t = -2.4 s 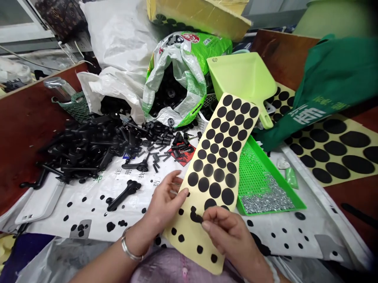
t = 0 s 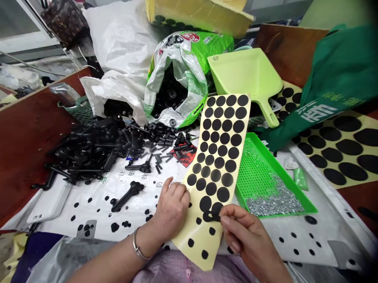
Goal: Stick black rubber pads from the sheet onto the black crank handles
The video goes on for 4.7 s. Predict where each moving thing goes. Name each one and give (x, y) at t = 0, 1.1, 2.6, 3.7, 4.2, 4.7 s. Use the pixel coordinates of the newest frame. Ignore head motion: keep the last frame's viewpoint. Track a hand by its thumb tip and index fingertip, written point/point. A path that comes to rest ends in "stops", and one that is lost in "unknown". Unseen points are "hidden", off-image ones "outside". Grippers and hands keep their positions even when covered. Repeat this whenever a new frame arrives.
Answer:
black rubber ring pad: (211, 216) (213, 214) (199, 198) (194, 198) (193, 197) (192, 194)
left hand: (184, 194)/(189, 197) (184, 205)/(191, 206) (192, 202)/(195, 182) (192, 207)/(194, 184) (192, 206)/(194, 183) (190, 200)/(192, 182)
right hand: (220, 214)/(220, 220) (221, 212)/(220, 218) (209, 192)/(205, 194) (203, 192)/(202, 198) (201, 191)/(201, 198) (199, 189)/(200, 197)

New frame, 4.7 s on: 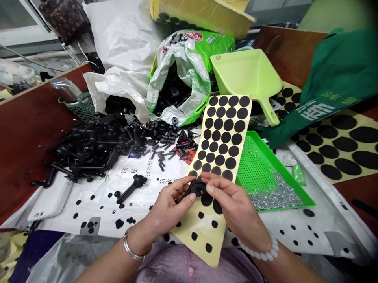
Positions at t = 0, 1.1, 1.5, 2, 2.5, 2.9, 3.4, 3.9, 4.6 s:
black rubber ring pad: (199, 189) (197, 186) (193, 185) (192, 184) (188, 193) (188, 196) (129, 179) (67, 265) hidden
black crank handle: (188, 193) (189, 191) (188, 187) (186, 187) (184, 197) (184, 199) (128, 186) (55, 279) hidden
black crank handle: (131, 189) (131, 189) (131, 189) (131, 189) (131, 189) (131, 189) (136, 183) (83, 271) hidden
left hand: (197, 194)/(197, 178) (193, 194)/(194, 178) (192, 183)/(192, 177) (190, 185)/(190, 176) (185, 190)/(189, 185) (186, 191)/(190, 188) (138, 187)/(126, 168) (80, 271)/(88, 239) (181, 200)/(182, 187)
right hand: (205, 184)/(207, 191) (208, 185)/(207, 190) (206, 190)/(199, 184) (188, 219)/(199, 183) (193, 190)/(188, 187) (186, 203)/(184, 190) (203, 198)/(198, 193) (218, 194)/(214, 186) (244, 207)/(238, 200)

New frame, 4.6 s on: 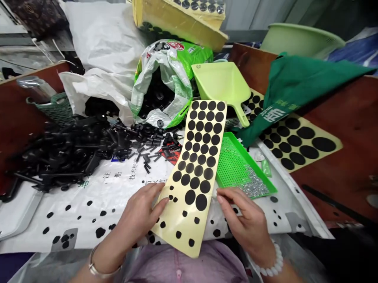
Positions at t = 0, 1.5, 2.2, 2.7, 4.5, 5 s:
left hand: (166, 200)/(167, 188) (194, 218)/(200, 195) (195, 218)/(199, 194) (195, 218)/(199, 194) (181, 213)/(180, 193) (175, 227)/(178, 217)
right hand: (222, 199)/(217, 193) (206, 199)/(204, 203) (207, 199)/(203, 201) (206, 204)/(203, 206) (213, 216)/(210, 205) (203, 211)/(201, 217)

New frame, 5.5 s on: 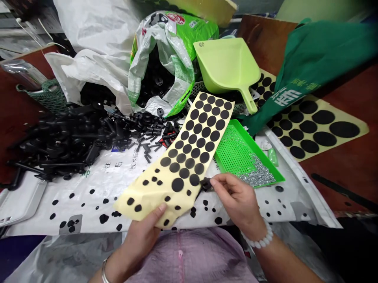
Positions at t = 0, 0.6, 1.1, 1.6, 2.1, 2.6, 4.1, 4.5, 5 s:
yellow sheet of black round pads: (180, 161) (172, 153) stops
black rubber ring pad: (206, 182) (197, 180) (202, 180) (226, 187) (231, 188) (228, 164) hidden hidden (202, 154)
black crank handle: hidden (195, 197) (195, 197) (201, 191) (208, 187) (202, 198) (193, 182) stops
black crank handle: hidden hidden hidden hidden hidden hidden hidden (98, 117) (154, 167)
left hand: (164, 197)/(164, 181) (145, 203)/(153, 194) (165, 199)/(182, 200) (201, 197)/(197, 173) (214, 191)/(210, 175) (206, 197)/(206, 180) (112, 144)/(110, 134) (114, 122)/(112, 118) (154, 172)/(152, 163)
right hand: (213, 181)/(212, 184) (205, 182)/(201, 180) (198, 200)/(195, 192) (236, 188)/(236, 190) (240, 184)/(240, 190) (235, 181)/(236, 170) unknown

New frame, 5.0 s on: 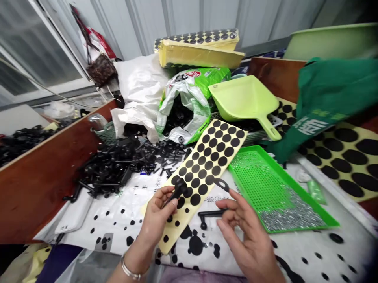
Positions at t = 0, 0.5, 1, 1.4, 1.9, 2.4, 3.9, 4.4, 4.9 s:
black rubber ring pad: (221, 184) (212, 194) (225, 221) (214, 222) (213, 220) (212, 220) (210, 218) (209, 219) (209, 225)
black crank handle: (177, 193) (204, 233) (208, 224) (202, 226) (203, 225) (203, 224) (203, 224) (203, 225) (203, 236)
left hand: (177, 198)/(175, 188) (215, 247)/(219, 217) (214, 232)/(212, 206) (209, 237)/(210, 206) (211, 234)/(210, 205) (211, 232)/(210, 206) (212, 226)/(209, 208) (210, 223)/(210, 210) (206, 227)/(211, 214)
right hand: (223, 219)/(231, 191) (219, 240)/(222, 201) (233, 215)/(235, 220) (221, 217)/(224, 224) (221, 216)/(223, 221) (220, 216)/(221, 222) (222, 220)/(220, 221) (219, 217)/(216, 215) (229, 217)/(223, 206)

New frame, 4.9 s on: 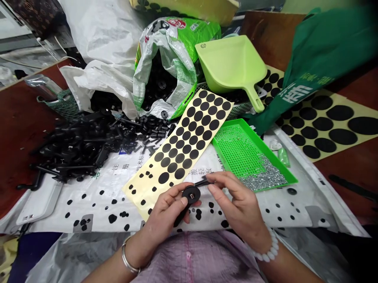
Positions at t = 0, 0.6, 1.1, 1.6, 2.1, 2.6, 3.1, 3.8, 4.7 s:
black rubber ring pad: (191, 195) (176, 203) (92, 257) hidden hidden hidden hidden hidden hidden
black crank handle: (203, 183) (203, 183) (203, 183) (199, 185) (200, 214) (189, 209) (190, 185) (180, 194) (183, 201)
black crank handle: (185, 205) (172, 213) (81, 269) hidden hidden hidden hidden hidden hidden
left hand: (188, 197)/(193, 185) (177, 206)/(182, 196) (87, 245)/(107, 255) unknown
right hand: (211, 186)/(205, 177) (185, 204)/(179, 201) (181, 213)/(178, 211) (207, 184)/(201, 170) (211, 211)/(205, 190) (199, 215)/(190, 193) (191, 200)/(197, 186) (195, 209)/(185, 198) (197, 213)/(189, 206)

